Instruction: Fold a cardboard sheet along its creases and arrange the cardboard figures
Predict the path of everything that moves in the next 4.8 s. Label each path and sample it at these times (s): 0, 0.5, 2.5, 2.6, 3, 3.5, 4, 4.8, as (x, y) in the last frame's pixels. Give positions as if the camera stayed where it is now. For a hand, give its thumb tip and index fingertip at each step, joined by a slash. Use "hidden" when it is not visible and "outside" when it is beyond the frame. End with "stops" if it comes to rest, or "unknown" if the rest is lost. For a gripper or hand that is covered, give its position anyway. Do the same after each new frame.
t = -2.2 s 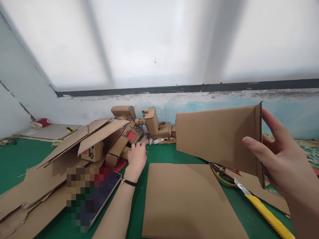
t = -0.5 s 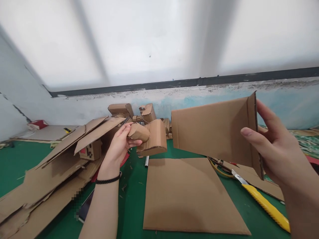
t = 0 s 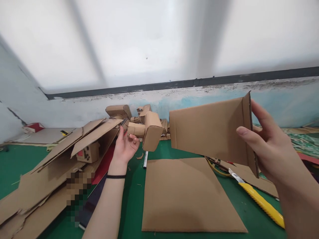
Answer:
creased cardboard sheet with folded flap: (211, 131) (211, 131) hidden hidden (223, 128) (223, 129) (220, 133) (217, 134)
cardboard camera with long plain lens: (149, 130) (157, 131) (170, 112) (169, 111) (168, 114) (170, 112) (168, 114) (168, 114)
left hand: (124, 128)/(130, 129) (147, 133)/(142, 123) (162, 118)/(162, 115) (160, 118)/(161, 115) (162, 120)/(160, 116) (165, 122)/(165, 120) (146, 155)/(147, 148) (111, 155)/(99, 149)

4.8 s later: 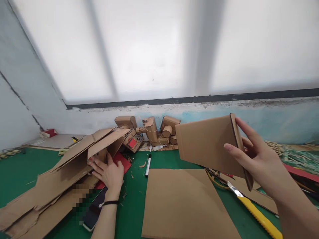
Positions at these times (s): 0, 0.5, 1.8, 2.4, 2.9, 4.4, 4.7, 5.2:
creased cardboard sheet with folded flap: (209, 145) (204, 145) (209, 144) (207, 144) (210, 144) (215, 142) stops
small cardboard camera with red screen and black buttons: (98, 159) (104, 155) (169, 161) (167, 165) (173, 168) (160, 119) stops
flat rectangular cardboard piece: (109, 141) (109, 141) (109, 141) (109, 141) (109, 141) (109, 141) (109, 141) (125, 148)
left hand: (118, 160)/(108, 154) (123, 162)/(115, 153) (166, 168)/(156, 156) (162, 171)/(159, 161) (164, 177)/(174, 172) (157, 122)/(154, 120) (148, 123)/(148, 121) (136, 160)/(144, 146)
right hand: (224, 141)/(234, 119) (216, 140)/(226, 121) (222, 141)/(232, 119) (217, 141)/(228, 120) (222, 140)/(232, 120) (232, 135)/(243, 118) (232, 135)/(244, 117) (229, 135)/(239, 118)

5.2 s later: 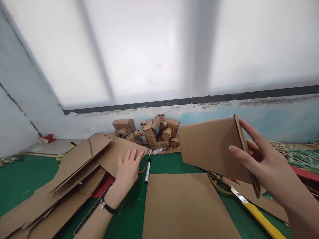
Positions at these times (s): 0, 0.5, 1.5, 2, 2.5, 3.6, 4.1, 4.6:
creased cardboard sheet with folded flap: (213, 148) (214, 148) (206, 154) (202, 156) (200, 155) (197, 154) (202, 151) (232, 143)
cardboard camera with ring lens: (124, 127) (124, 127) (124, 127) (124, 127) (124, 127) (124, 127) (128, 124) (169, 156)
rounded cardboard camera with short lens: hidden hidden hidden hidden (103, 149) (106, 131) (99, 140) (99, 140)
flat rectangular cardboard piece: (121, 155) (103, 154) (89, 190) stops
stack of cardboard offcuts: (69, 173) (61, 181) (45, 186) stops
left hand: (134, 167)/(142, 152) (104, 150)/(109, 139) (123, 139)/(119, 136) (120, 140)/(116, 138) (122, 139)/(117, 136) (111, 132)/(110, 131) (123, 133)/(116, 125) (161, 150)/(161, 147)

